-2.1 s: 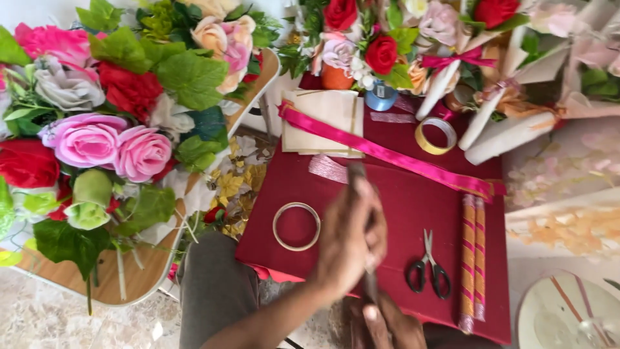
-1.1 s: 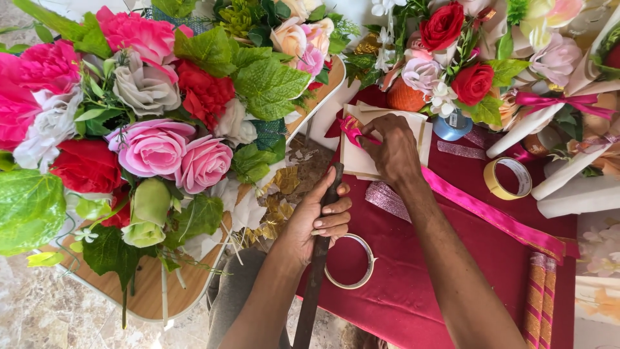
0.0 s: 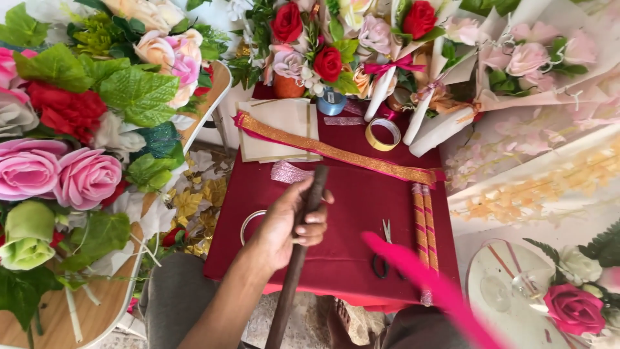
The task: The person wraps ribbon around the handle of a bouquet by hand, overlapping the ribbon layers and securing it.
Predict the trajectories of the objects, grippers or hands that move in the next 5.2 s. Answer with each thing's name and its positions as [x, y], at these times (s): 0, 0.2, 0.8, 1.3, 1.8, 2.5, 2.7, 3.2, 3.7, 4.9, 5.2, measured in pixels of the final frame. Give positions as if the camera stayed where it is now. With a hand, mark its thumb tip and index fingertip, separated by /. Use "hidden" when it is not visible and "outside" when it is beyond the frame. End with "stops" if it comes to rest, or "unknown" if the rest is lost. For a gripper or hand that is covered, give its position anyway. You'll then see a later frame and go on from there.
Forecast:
dark brown wooden stick: [296, 260] [349, 258] [367, 244] [360, 246] [362, 248] [363, 249] [361, 250] [359, 251] [360, 250] [354, 263] [355, 264]
hot pink satin ribbon: [441, 288] [480, 298] [413, 244] [403, 241] [406, 239] [404, 241] [409, 246] [404, 241] [402, 241] [426, 259] [427, 259]
left hand: [313, 181]/[328, 203] [380, 195]/[383, 217] [389, 201]/[383, 246] [391, 206]/[372, 238] [393, 210]/[374, 245] [397, 214]/[376, 245] [394, 211]/[377, 247] [393, 212]/[375, 245] [392, 211]/[378, 244] [382, 233]/[354, 265] [384, 236]/[362, 266]
right hand: [365, 233]/[384, 271] [484, 275]/[486, 244] [395, 226]/[404, 222] [393, 222]/[397, 224] [395, 221]/[397, 223] [395, 223]/[397, 223] [402, 226]/[405, 224] [394, 222]/[397, 223] [393, 222]/[396, 222] outside outside

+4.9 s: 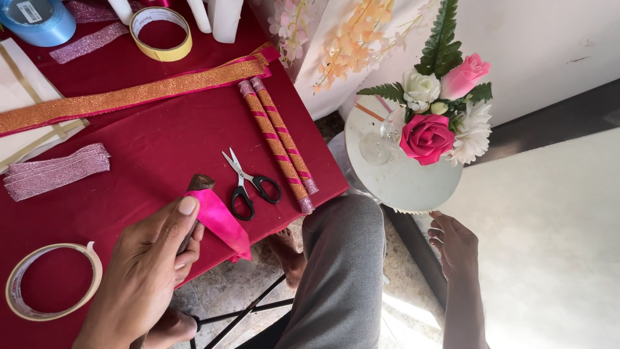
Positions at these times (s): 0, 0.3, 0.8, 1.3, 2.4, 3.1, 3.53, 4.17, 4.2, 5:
dark brown wooden stick: [174, 260] [176, 259] [164, 269] [122, 296] [127, 293] [124, 296] [125, 291] [130, 287] [131, 288] [131, 261]
hot pink satin ribbon: [225, 223] [227, 223] [226, 233] [223, 231] [224, 229] [221, 230] [221, 232] [216, 228] [216, 228] [183, 225]
small piece of tape: hidden hidden hidden hidden [214, 205] [214, 195] [214, 189] [206, 182] [206, 180] [150, 163]
left hand: [192, 198]/[183, 256] [197, 200]/[195, 249] [201, 211]/[210, 256] [212, 223]/[203, 238] [213, 246]/[222, 207] [214, 233]/[226, 200] [213, 233]/[217, 195] [198, 231]/[205, 191] [203, 225]/[206, 192] [151, 177]/[156, 238]
right hand: [436, 215]/[430, 216] [432, 212]/[431, 217] [434, 209]/[431, 215] [311, 206]/[311, 204] [218, 201]/[227, 205] [216, 209]/[221, 199] [213, 181]/[216, 193] [205, 184]/[213, 183] [206, 184]/[214, 183] [177, 202]/[172, 201]

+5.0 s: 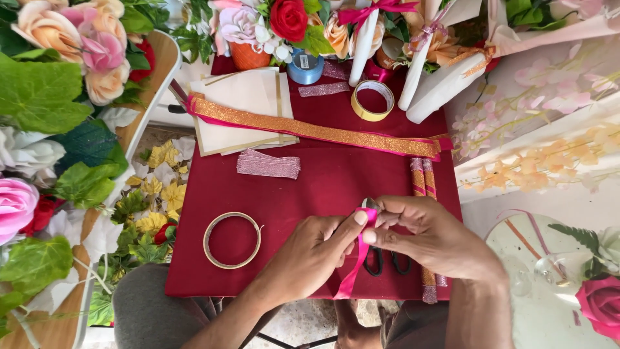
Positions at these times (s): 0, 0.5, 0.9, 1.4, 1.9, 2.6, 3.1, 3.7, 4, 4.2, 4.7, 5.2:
dark brown wooden stick: [315, 267] [305, 277] [316, 271] [318, 275] [327, 278] [335, 268] [329, 268] [331, 267] [332, 267] [332, 268] [341, 263] [330, 254]
hot pink satin ribbon: [360, 260] [357, 253] [379, 256] [383, 258] [391, 261] [405, 260] [393, 261] [394, 260] [396, 262] [393, 263] [406, 263] [387, 256]
small piece of tape: [365, 203] hidden hidden hidden hidden hidden hidden hidden hidden hidden hidden [365, 169]
left hand: [365, 214]/[334, 257] [342, 191]/[333, 243] [342, 188]/[335, 241] [342, 192]/[336, 244] [352, 197]/[343, 254] [364, 208]/[349, 260] [353, 196]/[341, 250] [347, 193]/[334, 251] [348, 198]/[333, 256] [347, 201]/[332, 258] [363, 205]/[358, 261] [342, 188]/[335, 240]
right hand: [362, 239]/[356, 236] [350, 222]/[351, 233] [357, 217]/[363, 232] [357, 222]/[354, 221] [363, 229]/[351, 212] [381, 217]/[375, 212] [371, 222]/[367, 221] [366, 219]/[367, 231] [366, 222]/[374, 233] [363, 223]/[363, 217] [375, 221]/[367, 216] [363, 217]/[360, 229]

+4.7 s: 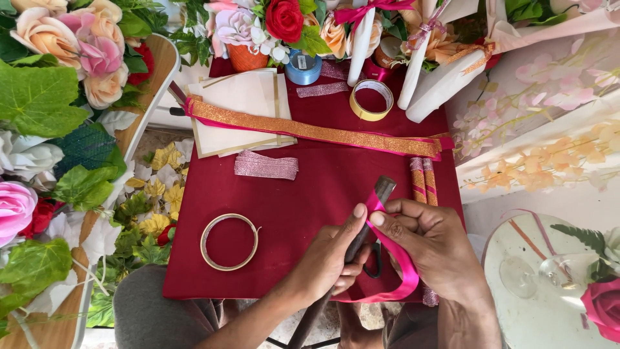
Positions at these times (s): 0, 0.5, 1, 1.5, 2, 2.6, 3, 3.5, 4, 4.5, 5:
dark brown wooden stick: [339, 265] [328, 255] [328, 254] [329, 257] [331, 260] [344, 255] [336, 251] [331, 248] [333, 248] [333, 251] [341, 248]
hot pink satin ribbon: [406, 264] [386, 257] [384, 257] [385, 259] [386, 261] [404, 258] [386, 255] [386, 254] [388, 255] [387, 260] [393, 254]
small piece of tape: hidden [363, 169] [362, 166] [363, 170] [366, 175] [389, 169] [373, 161] [358, 151] hidden hidden hidden
left hand: [361, 205]/[357, 262] [340, 189]/[334, 241] [335, 184]/[333, 242] [338, 187]/[332, 245] [339, 193]/[328, 251] [359, 204]/[351, 256] [350, 197]/[339, 248] [340, 186]/[333, 240] [341, 190]/[331, 246] [341, 201]/[328, 253] [353, 198]/[346, 252]
right hand: [374, 221]/[365, 217] [361, 217]/[359, 230] [359, 216]/[360, 233] [356, 218]/[361, 235] [355, 223]/[360, 227] [374, 217]/[369, 214] [362, 218]/[356, 213] [361, 214]/[361, 228] [359, 217]/[357, 226] [358, 224]/[345, 214] [365, 215]/[356, 209]

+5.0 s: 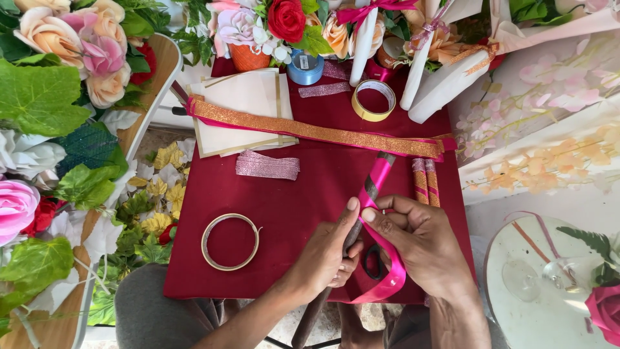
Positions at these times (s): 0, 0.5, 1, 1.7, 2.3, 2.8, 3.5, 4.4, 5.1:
dark brown wooden stick: [342, 249] [332, 244] [333, 245] [331, 249] [345, 239] [335, 235] [337, 239] [354, 226] [340, 224]
hot pink satin ribbon: [394, 256] [383, 253] [384, 253] [381, 258] [392, 252] [379, 242] [381, 247] [389, 241] [376, 240]
small piece of tape: hidden hidden hidden hidden hidden hidden hidden [408, 137] [377, 123]
left hand: [354, 199]/[346, 253] [338, 185]/[333, 238] [336, 186]/[334, 244] [337, 193]/[325, 251] [356, 200]/[343, 251] [338, 187]/[335, 238] [340, 190]/[334, 246] [357, 200]/[349, 251] [339, 188]/[332, 239]
right hand: [366, 216]/[357, 210] [361, 215]/[359, 226] [358, 216]/[359, 231] [354, 225]/[347, 215] [365, 214]/[360, 214] [360, 213]/[359, 224] [359, 216]/[363, 227] [368, 212]/[363, 207] [360, 212]/[357, 222]

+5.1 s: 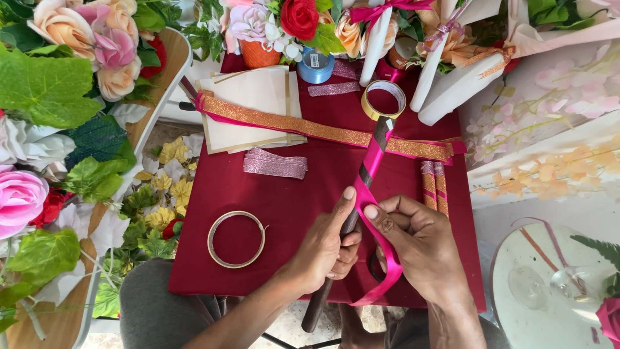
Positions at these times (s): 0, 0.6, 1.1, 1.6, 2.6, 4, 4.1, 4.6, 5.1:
dark brown wooden stick: [349, 225] [351, 229] [350, 233] [365, 224] [352, 223] [366, 214] [363, 215] [356, 210] [355, 212]
small piece of tape: [389, 124] [395, 127] [399, 130] [412, 127] hidden hidden hidden hidden hidden
left hand: [349, 189]/[340, 240] [353, 191]/[343, 246] [353, 194]/[337, 249] [367, 201]/[356, 252] [351, 189]/[344, 243] [366, 201]/[350, 251] [364, 200]/[348, 252] [354, 192]/[343, 245] [352, 190]/[341, 242]
right hand: [370, 214]/[365, 223] [370, 216]/[372, 227] [369, 219]/[365, 217] [376, 213]/[370, 209] [369, 215]/[368, 225] [375, 213]/[371, 209] [374, 214]/[369, 208] [371, 218]/[367, 220] [370, 215]/[371, 228]

